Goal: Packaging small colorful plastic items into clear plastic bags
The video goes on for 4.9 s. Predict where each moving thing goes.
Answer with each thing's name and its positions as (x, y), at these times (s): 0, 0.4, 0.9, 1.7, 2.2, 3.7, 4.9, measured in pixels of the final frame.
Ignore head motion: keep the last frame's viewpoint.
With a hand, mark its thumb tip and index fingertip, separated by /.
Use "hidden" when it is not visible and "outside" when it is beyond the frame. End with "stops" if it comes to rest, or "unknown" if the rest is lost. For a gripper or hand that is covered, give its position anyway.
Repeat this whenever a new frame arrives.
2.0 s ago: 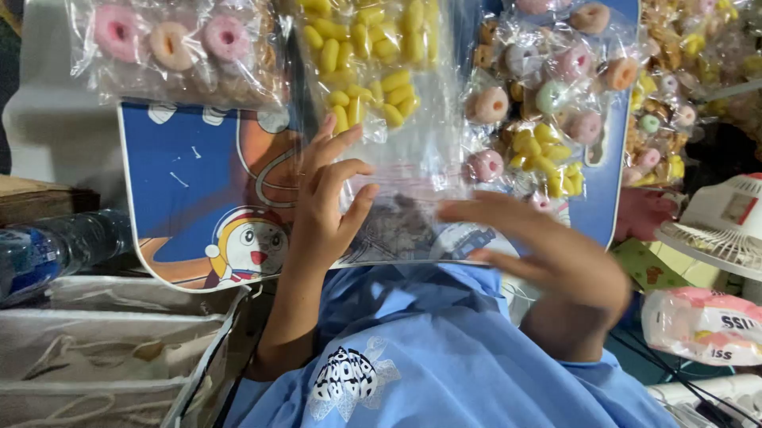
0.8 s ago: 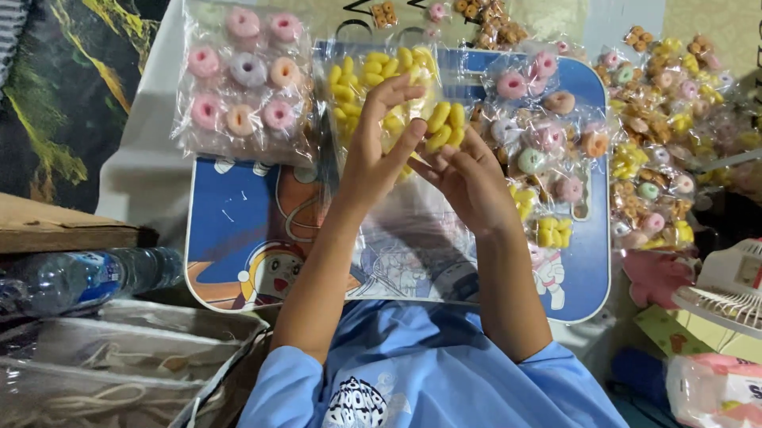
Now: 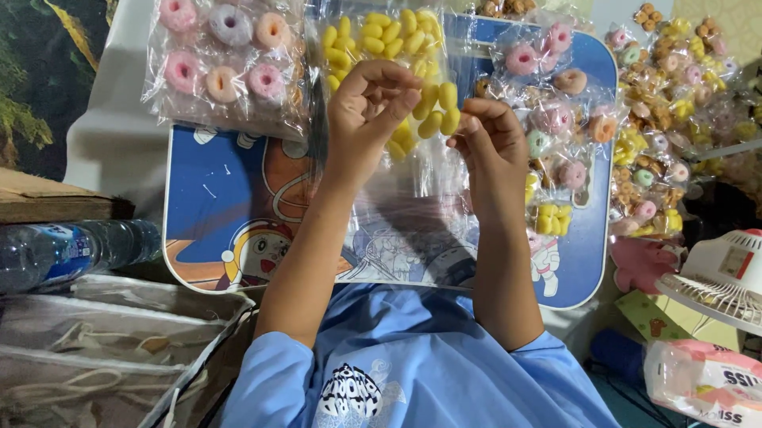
small clear packet of yellow oval pieces: (437, 109) (443, 107) (443, 121) (447, 128) (471, 115) (457, 90) (449, 111)
left hand: (416, 96)/(410, 83) (422, 98)/(414, 86) (431, 106)/(431, 100) (430, 104)/(429, 101) (442, 117)/(435, 109) (416, 93)/(422, 83) (431, 116)/(438, 90)
right hand: (468, 118)/(468, 106) (468, 120)/(470, 120) (475, 116)/(479, 115) (485, 115)/(483, 114) (513, 111)/(506, 116) (472, 117)/(485, 100) (456, 126)/(473, 109)

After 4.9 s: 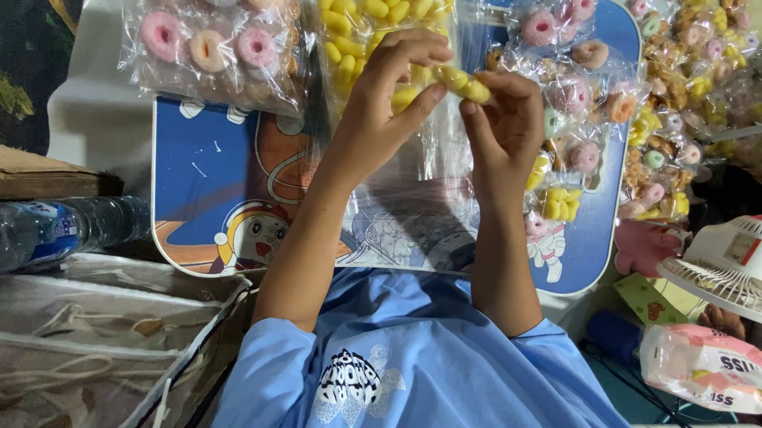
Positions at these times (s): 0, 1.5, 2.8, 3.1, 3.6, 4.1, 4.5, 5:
small clear packet of yellow oval pieces: (461, 83) (458, 80) (464, 80) (464, 80) (468, 77) (470, 77) (476, 66) (449, 69)
left hand: (440, 89)/(449, 59) (444, 86)/(444, 58) (435, 76)/(436, 60) (431, 76)/(433, 63) (432, 71)/(435, 56) (435, 67)/(433, 53) (441, 84)/(444, 38) (433, 82)/(428, 46)
right hand: (467, 101)/(487, 82) (477, 97)/(484, 89) (491, 94)/(491, 89) (489, 93)/(491, 92) (492, 92)/(498, 91) (495, 89)/(501, 93) (496, 91)/(508, 92) (494, 99)/(498, 86)

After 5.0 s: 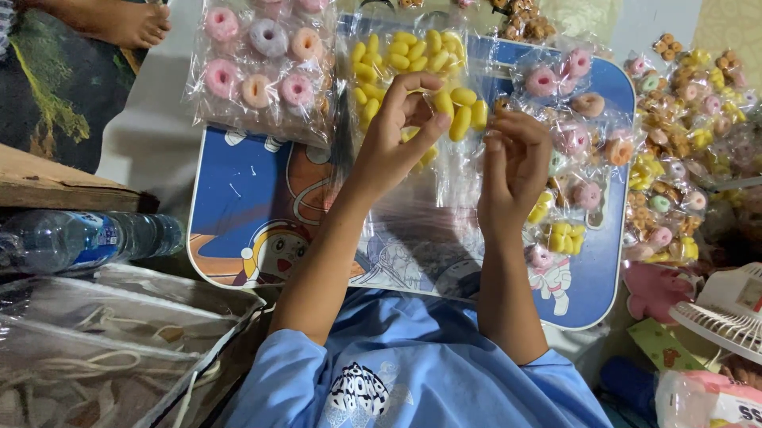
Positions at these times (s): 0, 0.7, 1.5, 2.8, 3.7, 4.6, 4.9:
left hand: (446, 121)/(442, 93) (467, 150)/(458, 94) (457, 132)/(451, 106) (449, 124)/(443, 104) (458, 131)/(453, 99) (456, 131)/(449, 92) (453, 127)/(448, 92)

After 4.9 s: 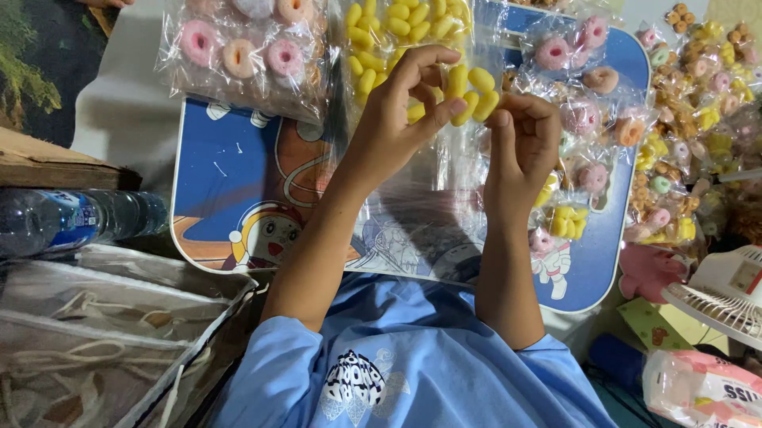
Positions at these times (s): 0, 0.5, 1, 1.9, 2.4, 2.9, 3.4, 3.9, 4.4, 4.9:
small clear packet of yellow oval pieces: (472, 94) (472, 92) (463, 87) (461, 108) (464, 109) (467, 112) (469, 102) (462, 102) stops
left hand: (461, 104)/(457, 62) (460, 104)/(452, 64) (466, 113)/(443, 64) (474, 137)/(470, 98) (477, 135)/(476, 99) (485, 134)/(481, 99) (475, 121)/(473, 96) (461, 108)/(463, 90) (463, 111)/(463, 78) (458, 101)/(454, 73)
right hand: (504, 111)/(509, 103) (474, 119)/(498, 103) (479, 119)/(506, 98) (481, 120)/(525, 82) (486, 118)/(528, 86) (492, 123)/(528, 110) (489, 116)/(522, 96) (475, 119)/(499, 106) (469, 121)/(497, 103) (472, 118)/(494, 97)

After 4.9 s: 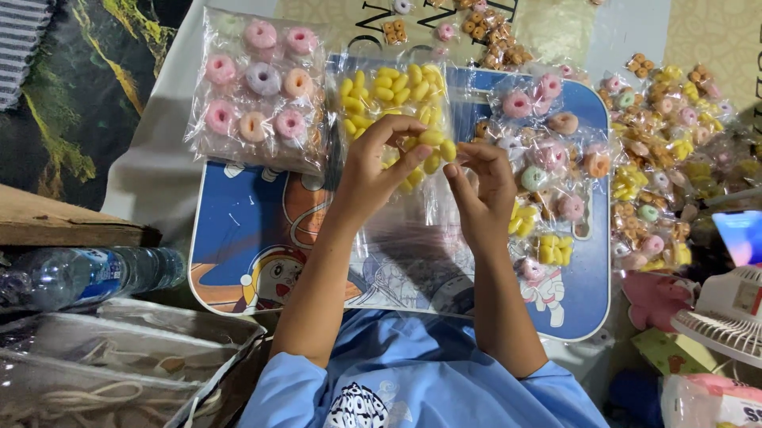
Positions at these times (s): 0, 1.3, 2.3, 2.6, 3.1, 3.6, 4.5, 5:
small clear packet of yellow oval pieces: (433, 150) (456, 214) (398, 203) (410, 184) (417, 178) (412, 170) (398, 169) (398, 167)
left hand: (431, 150)/(426, 128) (391, 219)/(383, 213) (386, 212)/(375, 213) (387, 214)/(378, 213) (386, 212)/(377, 213) (390, 219)/(380, 215) (381, 223)/(368, 175) (384, 222)/(377, 185)
right hand: (447, 163)/(464, 144) (474, 219)/(474, 205) (400, 244)/(411, 210) (402, 228)/(427, 188) (415, 223)/(443, 187) (419, 214)/(438, 185) (381, 226)/(402, 171) (381, 233)/(403, 171)

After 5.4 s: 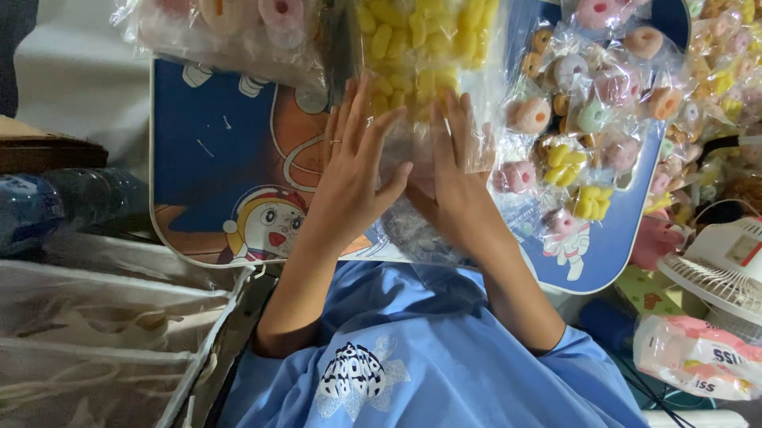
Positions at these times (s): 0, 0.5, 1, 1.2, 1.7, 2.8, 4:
small clear packet of yellow oval pieces: (563, 164) (563, 164) (563, 164) (563, 164) (572, 166) (571, 51) (557, 53)
large clear zip bag of yellow packets: (426, 67) (443, 66) stops
left hand: (410, 161)/(407, 114) (404, 160)/(410, 119) (424, 171)/(417, 130) (428, 185)/(418, 161) (412, 190)/(410, 164) (545, 62)/(553, 27) (551, 62)/outside
right hand: (399, 180)/(435, 103) (406, 216)/(431, 137) (571, 178)/(576, 158) (572, 181)/(598, 147) (561, 190)/(601, 154) (581, 65)/(628, 7) (555, 87)/(585, 53)

